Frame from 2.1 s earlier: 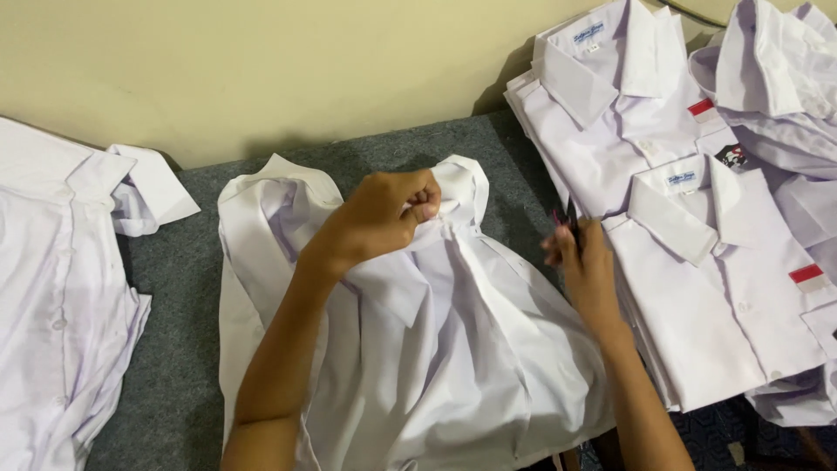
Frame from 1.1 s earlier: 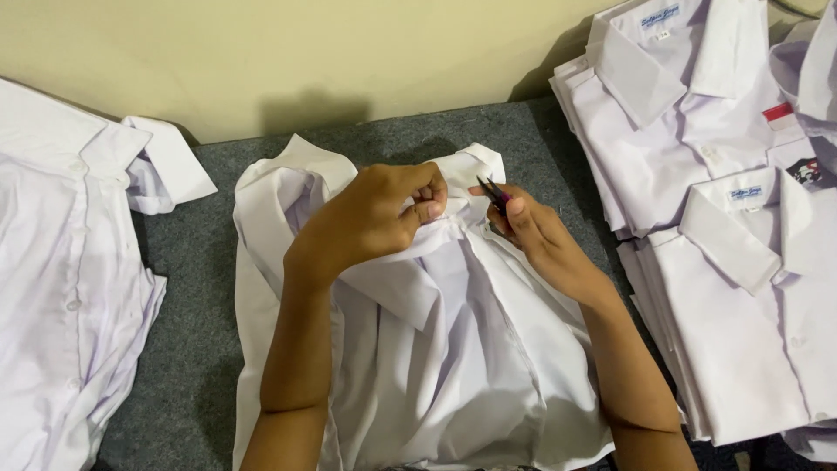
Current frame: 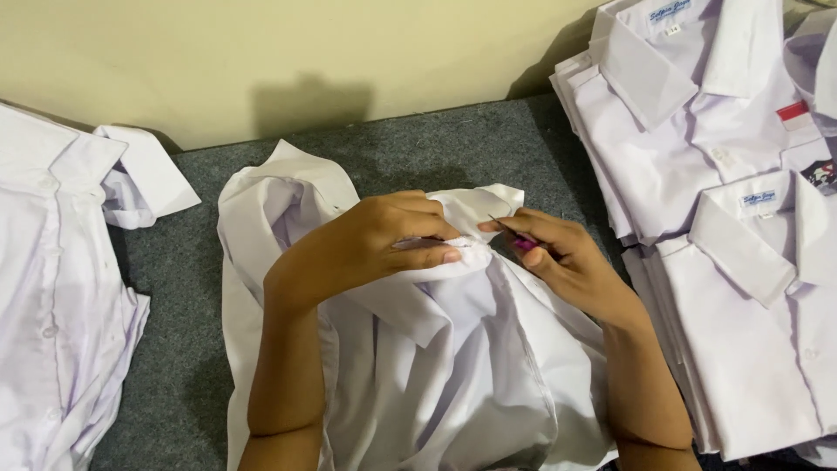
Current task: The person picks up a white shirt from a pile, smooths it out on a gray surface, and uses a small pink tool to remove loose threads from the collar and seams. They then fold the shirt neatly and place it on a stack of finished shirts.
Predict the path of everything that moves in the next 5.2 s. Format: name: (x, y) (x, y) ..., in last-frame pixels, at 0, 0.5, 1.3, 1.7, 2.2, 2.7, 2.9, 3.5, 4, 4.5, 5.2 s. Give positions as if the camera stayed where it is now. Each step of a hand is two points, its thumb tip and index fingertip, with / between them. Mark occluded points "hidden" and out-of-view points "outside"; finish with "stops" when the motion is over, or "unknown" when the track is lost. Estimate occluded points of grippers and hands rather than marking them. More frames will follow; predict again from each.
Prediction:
left hand: (459, 251)/(450, 256) (462, 256)/(466, 244) (468, 250)/(464, 248) (466, 249)/(464, 244) (478, 244)/(469, 257) (487, 247)/(470, 256) (486, 247)/(473, 253) (491, 250)/(475, 256) stops
right hand: (524, 245)/(482, 223) (515, 235)/(505, 226) (512, 241)/(504, 254) (517, 231)/(518, 257) (517, 237)/(515, 262) (514, 235)/(525, 264) (516, 237)/(512, 246) (519, 240)/(528, 263) (521, 242)/(511, 237) (522, 236)/(514, 230) (512, 238)/(512, 255)

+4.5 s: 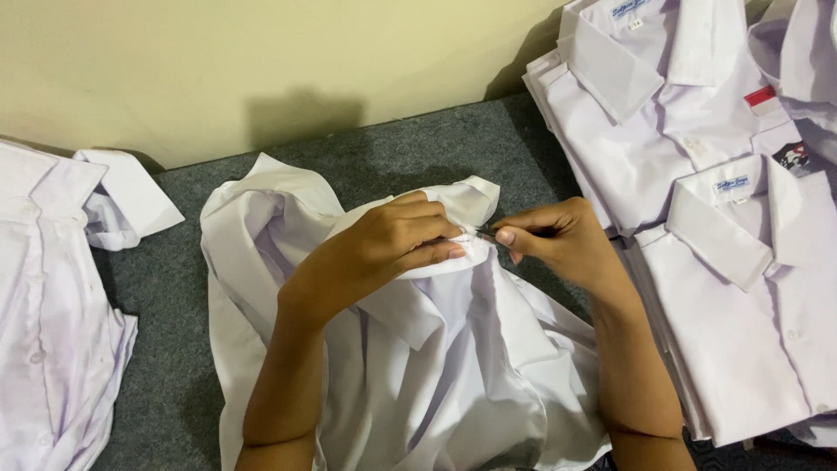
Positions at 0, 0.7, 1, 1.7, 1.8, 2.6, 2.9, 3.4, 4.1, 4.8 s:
white collared shirt: (395, 332) (395, 334) (395, 333) (395, 332) (395, 331) (401, 374) (402, 379) (402, 362) (415, 360) (379, 361)
pink and black thread snips: (490, 232) (480, 237) (480, 237) (488, 230) (505, 213) (612, 218) (644, 285) (638, 360) (705, 382) (625, 419)
left hand: (462, 253)/(454, 252) (464, 256)/(451, 254) (464, 255)/(450, 256) (464, 257)/(456, 254) (466, 256)/(459, 251) (454, 255)/(440, 268) (453, 286)/(444, 225) (464, 244)/(433, 171) (475, 430)/(488, 404) outside
right hand: (498, 235)/(491, 230) (488, 237)/(490, 254) (489, 240)/(481, 242) (496, 231)/(489, 233) (506, 222)/(491, 212) (570, 198)/(580, 229) (596, 281)/(622, 265) (604, 372)/(610, 364) (660, 372)/(675, 398) (601, 456)/(595, 429)

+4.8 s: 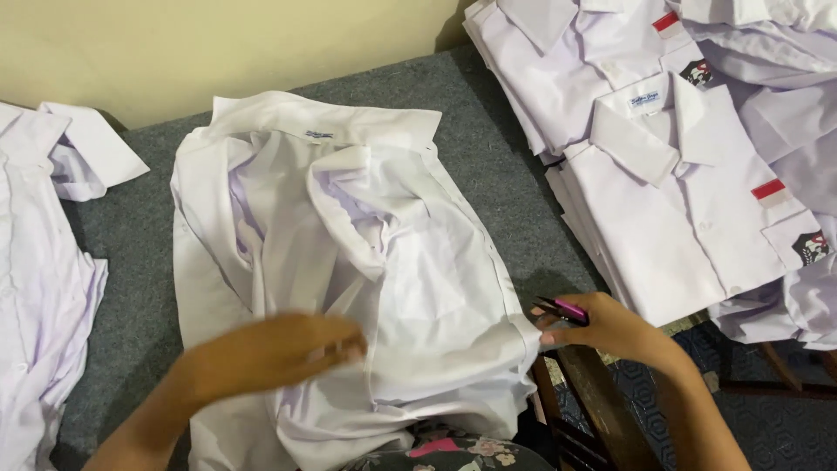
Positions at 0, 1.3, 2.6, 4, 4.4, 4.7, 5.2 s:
white collared shirt: (343, 281) (352, 273) (353, 273) (349, 256) stops
pink and black thread snips: (564, 310) (541, 235) (545, 231) (515, 178) (517, 170) (516, 183) (530, 164)
left hand: (354, 356)/(360, 361) (426, 228)/(414, 230) (444, 249)/(455, 229) (466, 143)/(453, 150) (456, 135)/(447, 141) (429, 128)/(431, 146) (417, 126)/(443, 129)
right hand: (543, 341)/(540, 326) (513, 243)/(531, 241) (515, 235)/(535, 252) (476, 191)/(490, 183) (488, 179)/(505, 196) (488, 191)/(515, 209) (503, 164)/(505, 181)

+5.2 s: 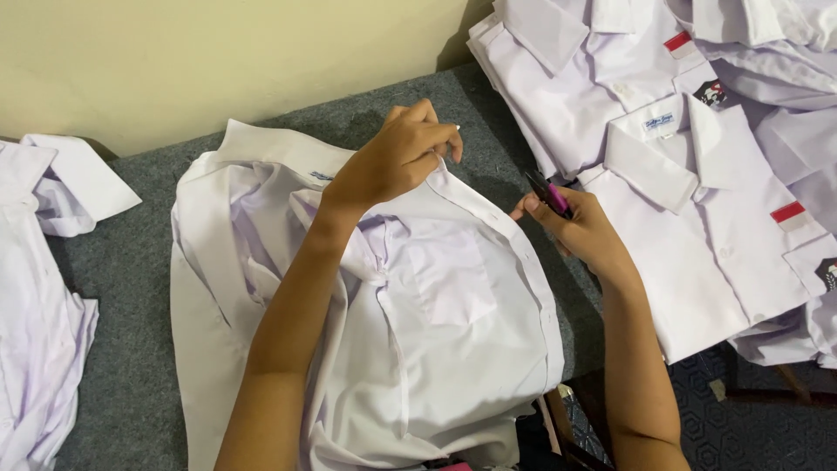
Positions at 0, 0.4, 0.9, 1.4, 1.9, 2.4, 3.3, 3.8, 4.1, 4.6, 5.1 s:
white collared shirt: (356, 298) (358, 297) (363, 291) (366, 291) (364, 292) (366, 292) (362, 292) (365, 292) stops
pink and black thread snips: (551, 196) (542, 199) (542, 225) (528, 246) (510, 251) (525, 241) (549, 231) (549, 246) (550, 242) (546, 237) (542, 242)
left hand: (430, 159)/(458, 161) (443, 160)/(448, 162) (451, 152)/(429, 138) (423, 126)/(390, 117) (394, 106)/(366, 103) (392, 107)/(366, 103) (392, 103)/(371, 98) (395, 103)/(372, 99) (393, 102)/(373, 100) (474, 203)/(482, 172) (503, 288)/(486, 263)
right hand: (522, 197)/(524, 214) (508, 203)/(515, 213) (511, 244)/(514, 249) (500, 268)/(526, 271) (490, 278)/(517, 276) (501, 251)/(527, 270) (525, 253)/(528, 242) (525, 283)/(523, 255) (521, 283)/(527, 253) (513, 276)/(521, 247) (513, 276)/(515, 247)

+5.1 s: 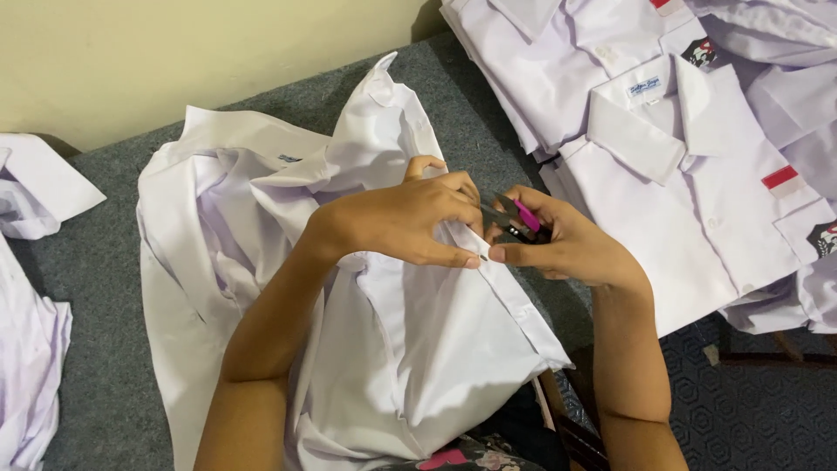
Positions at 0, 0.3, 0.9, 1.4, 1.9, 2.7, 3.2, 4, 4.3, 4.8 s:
white collared shirt: (340, 285) (338, 287) (333, 283) (332, 283) (323, 282) stops
pink and black thread snips: (519, 218) (519, 216) (497, 242) (497, 250) (488, 240) (521, 204) (513, 210) (517, 200) (526, 172) (496, 188)
left hand: (479, 269)/(462, 244) (471, 263)/(457, 243) (386, 180)/(378, 164) (388, 186)/(380, 173) (345, 151)/(347, 151) (329, 142)/(336, 140) stops
right hand: (490, 256)/(492, 225) (489, 252)/(492, 225) (472, 262)/(488, 269) (474, 268)/(481, 274) (473, 263)/(481, 256) (503, 218)/(510, 232) (495, 228)/(513, 234) (497, 215)/(515, 226) (517, 188)/(513, 157) (473, 194)/(486, 212)

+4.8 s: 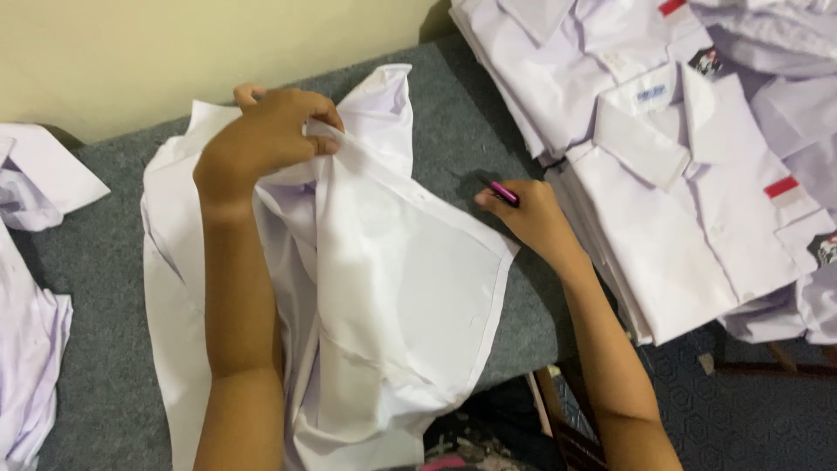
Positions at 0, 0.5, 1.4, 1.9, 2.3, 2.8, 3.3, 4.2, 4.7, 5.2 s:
white collared shirt: (324, 279) (323, 284) (322, 292) (360, 308) (361, 302) (358, 293) stops
pink and black thread snips: (501, 192) (491, 310) (540, 243) (672, 334) (681, 336) (498, 319) (514, 278) (482, 292) (493, 258) (435, 257)
left hand: (334, 142)/(339, 141) (335, 148)/(344, 144) (342, 142)/(347, 136) (448, 170)/(453, 123) (368, 180)/(358, 152) (357, 155)/(353, 116) (418, 228)/(418, 196) stops
right hand: (478, 198)/(490, 216) (476, 333)/(474, 311) (513, 256)/(518, 258) (643, 351)/(672, 364) (654, 341)/(657, 341) (497, 319)/(471, 284) (501, 283)/(493, 264) (472, 303)/(473, 293) (456, 256)/(471, 260) (424, 263)/(420, 245)

